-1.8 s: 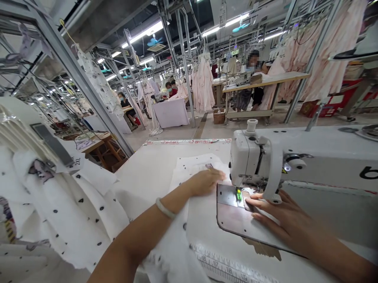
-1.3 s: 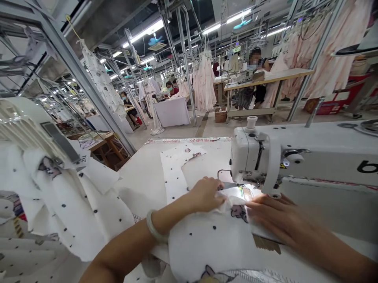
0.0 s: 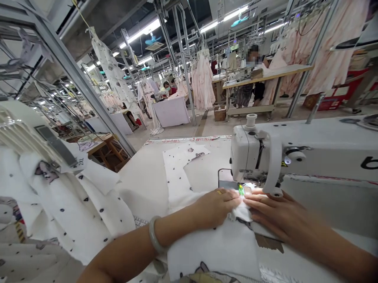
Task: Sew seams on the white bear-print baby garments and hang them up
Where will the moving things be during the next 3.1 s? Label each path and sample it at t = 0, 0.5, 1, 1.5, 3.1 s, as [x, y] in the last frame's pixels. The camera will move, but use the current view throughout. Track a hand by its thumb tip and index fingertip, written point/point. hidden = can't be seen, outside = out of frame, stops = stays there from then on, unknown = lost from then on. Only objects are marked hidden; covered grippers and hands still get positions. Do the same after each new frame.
small white bear-print fabric piece: [204, 232] [206, 233] [207, 234] [207, 223] [204, 217]
left hand: [229, 208]/[242, 204] [229, 206]/[243, 204] [235, 213]/[244, 212] [234, 205]/[243, 203] [173, 212]/[167, 218]
right hand: [252, 217]/[238, 202] [257, 222]/[244, 214] [258, 220]/[249, 218] [257, 219]/[243, 202] [250, 239]/[235, 218]

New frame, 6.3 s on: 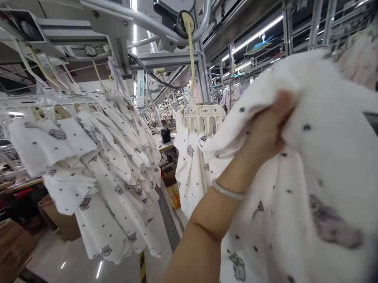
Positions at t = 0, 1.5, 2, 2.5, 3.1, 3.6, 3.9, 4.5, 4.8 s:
large white bear-print garment: hidden [313, 244] [303, 262] [312, 265] [320, 263] [305, 247] [293, 216] [294, 221] [291, 223]

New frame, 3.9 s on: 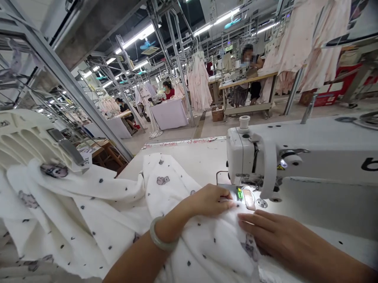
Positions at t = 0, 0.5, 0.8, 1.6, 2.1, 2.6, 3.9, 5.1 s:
large white bear-print garment: [174, 200] [175, 204] [175, 206] [175, 207] [175, 207] [174, 203] [176, 212] [173, 220]
left hand: [236, 207]/[231, 210] [238, 208]/[237, 206] [239, 208]/[235, 202] [237, 206]/[232, 201] [235, 205]/[233, 205] [232, 195]/[232, 197] [245, 239]/[245, 238] [232, 241]/[241, 221]
right hand: [258, 230]/[239, 230] [259, 233]/[243, 222] [256, 233]/[242, 221] [252, 238]/[235, 220] [252, 234]/[238, 220] [253, 220]/[235, 208] [275, 276]/[261, 280] [271, 261]/[252, 258]

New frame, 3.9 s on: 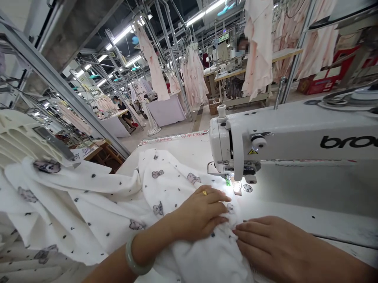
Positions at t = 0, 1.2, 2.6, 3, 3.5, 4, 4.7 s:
large white bear-print garment: [165, 200] [163, 207] [160, 207] [160, 206] [161, 202] [164, 202] [164, 203]
left hand: [227, 219]/[229, 219] [218, 223]/[227, 205] [216, 205]/[223, 202] [213, 213]/[228, 203] [217, 206]/[230, 202] [216, 198]/[223, 201] [217, 210]/[232, 204]
right hand: [248, 246]/[239, 252] [247, 235]/[232, 235] [237, 210]/[221, 207] [240, 219]/[232, 220] [239, 211]/[238, 216] [240, 209]/[240, 214] [242, 207]/[233, 203]

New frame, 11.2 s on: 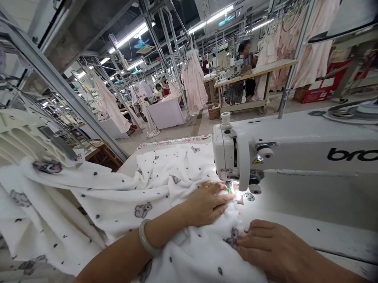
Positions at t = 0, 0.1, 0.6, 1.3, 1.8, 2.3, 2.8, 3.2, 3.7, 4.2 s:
left hand: [226, 205]/[234, 197] [224, 200]/[229, 194] [217, 209]/[221, 211] [212, 206]/[226, 203] [210, 184]/[224, 184] [243, 239]/[234, 218] [214, 196]/[219, 205] [235, 220]/[221, 204] [228, 210]/[228, 212] [224, 215]/[234, 213]
right hand: [247, 248]/[236, 255] [245, 246]/[234, 251] [255, 242]/[233, 237] [251, 239]/[232, 236] [240, 211]/[228, 215] [242, 207]/[240, 210] [238, 207]/[235, 213] [245, 216]/[236, 218] [248, 221]/[250, 232] [248, 221]/[261, 236]

